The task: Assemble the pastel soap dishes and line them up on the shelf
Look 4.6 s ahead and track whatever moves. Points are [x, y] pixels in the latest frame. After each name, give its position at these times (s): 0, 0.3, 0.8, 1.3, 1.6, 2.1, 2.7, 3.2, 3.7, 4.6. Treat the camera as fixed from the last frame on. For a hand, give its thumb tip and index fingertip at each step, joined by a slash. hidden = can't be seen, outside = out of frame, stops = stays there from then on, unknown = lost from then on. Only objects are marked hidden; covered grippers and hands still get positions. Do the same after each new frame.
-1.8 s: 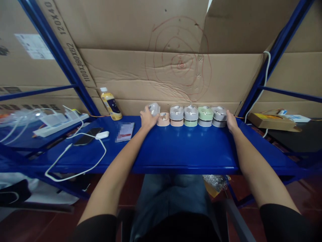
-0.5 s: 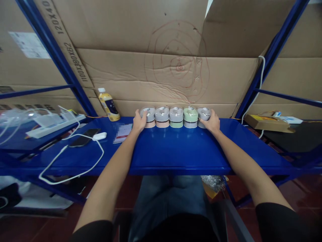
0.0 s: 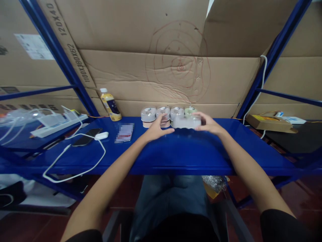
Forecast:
gray soap dish: [186, 121] [177, 137] [177, 139] [163, 117] [177, 136] [177, 138] [225, 136] [217, 121] stops
gray soap dish: [204, 123] [205, 121] [205, 121] [205, 121] [205, 121] [205, 121] [205, 121] [205, 121] [205, 126] [178, 139]
left hand: [173, 131]/[168, 114] [176, 149]/[174, 127] [178, 147]/[178, 130] [162, 123]/[162, 120] [178, 142]/[175, 128] [181, 149]/[174, 124] [179, 144]/[174, 127] [178, 144]/[175, 129] [178, 145]/[176, 131] [178, 145]/[180, 140]
right hand: [194, 129]/[191, 115] [186, 148]/[178, 128] [185, 131]/[184, 118] [195, 119]/[195, 112] [185, 133]/[183, 119] [177, 147]/[173, 130] [222, 136]/[227, 127] [219, 115]/[227, 115] [200, 133]/[205, 123] [187, 129]/[189, 118]

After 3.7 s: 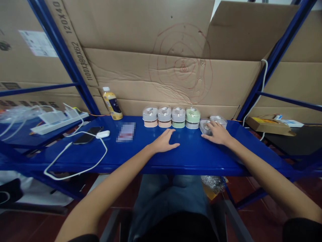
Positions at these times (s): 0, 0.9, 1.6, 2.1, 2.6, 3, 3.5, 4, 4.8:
green soap dish: [193, 115] [193, 115] [193, 115] [193, 115] [193, 115] [193, 115] [193, 115] [197, 110] [178, 137]
gray soap dish: [206, 127] [180, 139] [180, 138] [182, 140] [206, 138] [209, 131] [207, 127] [206, 122] [206, 122]
left hand: [180, 145]/[177, 131] [179, 145]/[181, 140] [179, 147]/[179, 131] [182, 152]/[178, 125] [179, 144]/[177, 129] [178, 143]/[177, 131] [178, 143]/[177, 131] [178, 141]/[176, 128] [178, 148]/[176, 127]
right hand: [201, 134]/[206, 125] [188, 129]/[191, 119] [190, 140]/[186, 124] [182, 149]/[173, 133] [209, 150]/[210, 132] [207, 137]/[214, 129] [196, 116]/[202, 114] [195, 115]/[202, 110] [178, 146]/[174, 128]

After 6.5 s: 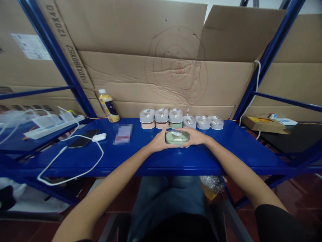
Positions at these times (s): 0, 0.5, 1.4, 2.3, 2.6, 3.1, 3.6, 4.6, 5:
green soap dish: [177, 137] [214, 113] [216, 116] stops
gray soap dish: [189, 122] [189, 122] [190, 131] [176, 137] [171, 123] [178, 137] [177, 138] [190, 127] hidden
left hand: [177, 146]/[171, 128] [174, 139]/[170, 128] [173, 139]/[170, 128] [174, 140]/[176, 137] [167, 130]/[168, 126] [177, 147]/[174, 127] [177, 150]/[174, 127] [174, 141]/[173, 131] [174, 141]/[174, 132]
right hand: [181, 148]/[175, 129] [210, 115]/[221, 111] [184, 130]/[193, 124] [187, 130]/[189, 118] [188, 127]/[191, 114] [183, 145]/[175, 128] [179, 148]/[172, 131] [189, 135]/[194, 125] [181, 122]/[186, 114]

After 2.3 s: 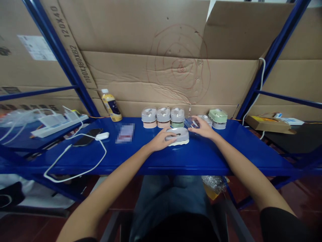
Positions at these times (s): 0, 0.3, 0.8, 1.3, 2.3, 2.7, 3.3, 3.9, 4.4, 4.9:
gray soap dish: [177, 114] [177, 114] [177, 114] [177, 114] [177, 114] [177, 114] [179, 112] [177, 138] [177, 138] [170, 122]
gray soap dish: [178, 136] [172, 122] [179, 136] [179, 138] [192, 127] hidden hidden [190, 121] stops
left hand: [176, 139]/[177, 136] [168, 129]/[170, 125] [179, 146]/[175, 127] [178, 149]/[176, 126] [175, 140]/[175, 130] [176, 141]/[175, 131] [175, 139]/[174, 130] [175, 148]/[174, 129] [177, 146]/[177, 133] [168, 128]/[168, 125]
right hand: [188, 130]/[191, 117] [190, 126]/[193, 114] [184, 144]/[177, 127] [180, 147]/[174, 130] [191, 134]/[196, 124] [182, 121]/[188, 114] [178, 116]/[185, 110] [185, 148]/[176, 130] [187, 127]/[186, 119] [191, 120]/[191, 114]

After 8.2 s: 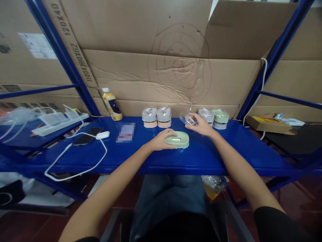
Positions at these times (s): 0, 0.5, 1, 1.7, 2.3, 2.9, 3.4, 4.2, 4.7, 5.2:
gray soap dish: [164, 114] [164, 114] [164, 114] [164, 114] [164, 114] [160, 113] [170, 111] [176, 135] [173, 127] [176, 136]
green soap dish: [178, 140] [168, 121] [178, 137] [178, 138] [177, 125] [178, 120] stops
left hand: [177, 149]/[178, 135] [169, 128]/[168, 124] [178, 146]/[173, 125] [178, 148]/[174, 125] [168, 132]/[168, 127] [160, 129]/[160, 126] [166, 123]/[161, 121] [176, 145]/[174, 126] [170, 130]/[172, 128] [175, 138]/[175, 129]
right hand: [185, 127]/[187, 116] [187, 124]/[189, 115] [182, 140]/[178, 124] [178, 148]/[173, 129] [179, 131]/[183, 124] [159, 118]/[167, 109] [172, 117]/[175, 107] [176, 141]/[175, 124] [189, 122]/[191, 114] [183, 132]/[182, 119]

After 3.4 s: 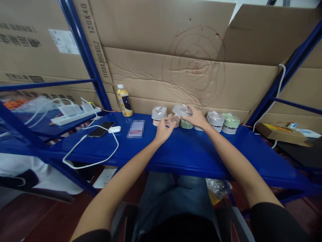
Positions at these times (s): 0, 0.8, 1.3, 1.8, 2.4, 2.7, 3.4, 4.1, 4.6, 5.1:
gray soap dish: [183, 111] [187, 135] [184, 127] [187, 136] [188, 136] [189, 137] [197, 118] [200, 116] stops
peach soap dish: [173, 120] [173, 120] [173, 120] [173, 120] [173, 120] [173, 120] [177, 119] [175, 128] [193, 137] [193, 137]
left hand: [175, 123]/[170, 120] [184, 145]/[183, 126] [179, 130]/[181, 128] [184, 139]/[184, 130] [186, 147]/[182, 123] [186, 147]/[183, 125] [177, 131]/[178, 121] [179, 135]/[173, 124] [184, 148]/[188, 130] [183, 143]/[185, 138]
right hand: [182, 118]/[185, 107] [184, 142]/[184, 125] [198, 124]/[200, 116] [192, 133]/[191, 120] [185, 142]/[180, 128] [185, 142]/[181, 129] [194, 124]/[200, 113] [186, 116]/[195, 111] [184, 148]/[182, 127] [198, 125]/[198, 120]

